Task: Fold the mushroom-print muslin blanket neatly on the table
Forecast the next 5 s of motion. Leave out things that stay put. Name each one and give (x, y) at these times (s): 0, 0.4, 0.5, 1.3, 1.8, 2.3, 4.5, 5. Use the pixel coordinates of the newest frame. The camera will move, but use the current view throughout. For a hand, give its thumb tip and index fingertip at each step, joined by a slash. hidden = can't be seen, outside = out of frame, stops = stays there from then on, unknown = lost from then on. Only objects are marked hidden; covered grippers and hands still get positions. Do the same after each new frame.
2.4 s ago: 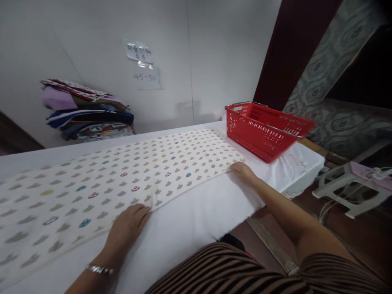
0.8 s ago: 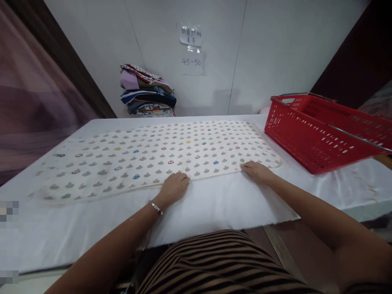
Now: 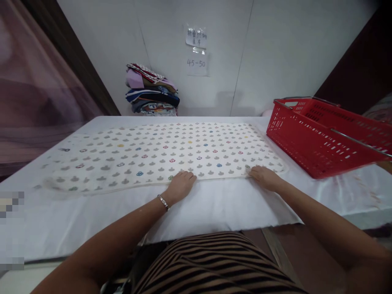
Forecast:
mushroom-print muslin blanket: (178, 150) (182, 151) (188, 150) (188, 149) (187, 152) (184, 153) (184, 154) (200, 148)
left hand: (190, 180)/(192, 182) (198, 180)/(201, 179) (199, 181)/(201, 181) (192, 183)/(192, 182) (178, 185)/(181, 185) (170, 190)/(170, 191) unknown
right hand: (253, 176)/(249, 178) (237, 177)/(229, 175) (236, 179)/(229, 178) (206, 184)/(203, 185) (197, 182)/(193, 185) (187, 186)/(179, 187) (171, 180)/(165, 185) (226, 146)/(223, 147)

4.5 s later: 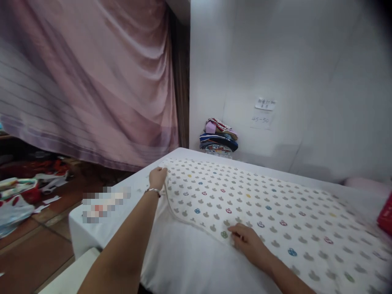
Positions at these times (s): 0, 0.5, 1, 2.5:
mushroom-print muslin blanket: (254, 208) (269, 206) (279, 206) (304, 215)
right hand: (236, 235)/(228, 237) (311, 219)/(304, 218) (313, 236)/(312, 241) outside

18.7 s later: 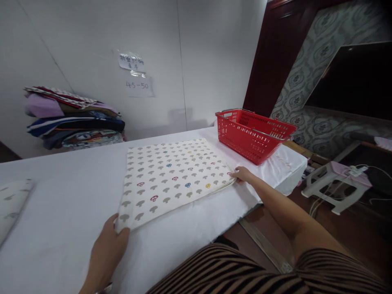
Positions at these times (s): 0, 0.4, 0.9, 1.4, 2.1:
mushroom-print muslin blanket: (173, 173) (173, 173) (175, 172) (171, 171) (168, 166)
left hand: (124, 223)/(119, 214) (123, 228)/(118, 217) (144, 228)/(146, 216) (229, 181)/(224, 167) (209, 158)/(212, 155)
right hand: (226, 173)/(234, 171) (228, 176)/(235, 176) (229, 171)/(230, 170) (226, 159)/(228, 153) (218, 150)/(213, 145)

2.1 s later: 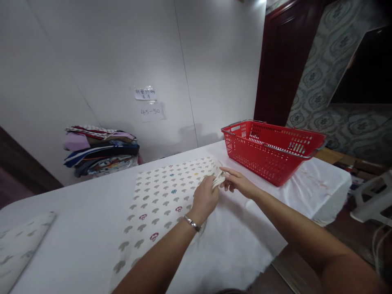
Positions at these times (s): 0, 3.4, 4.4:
mushroom-print muslin blanket: (168, 200) (130, 131) (157, 202)
right hand: (225, 176)/(219, 168) (175, 71)/(192, 76) (222, 214)/(217, 214)

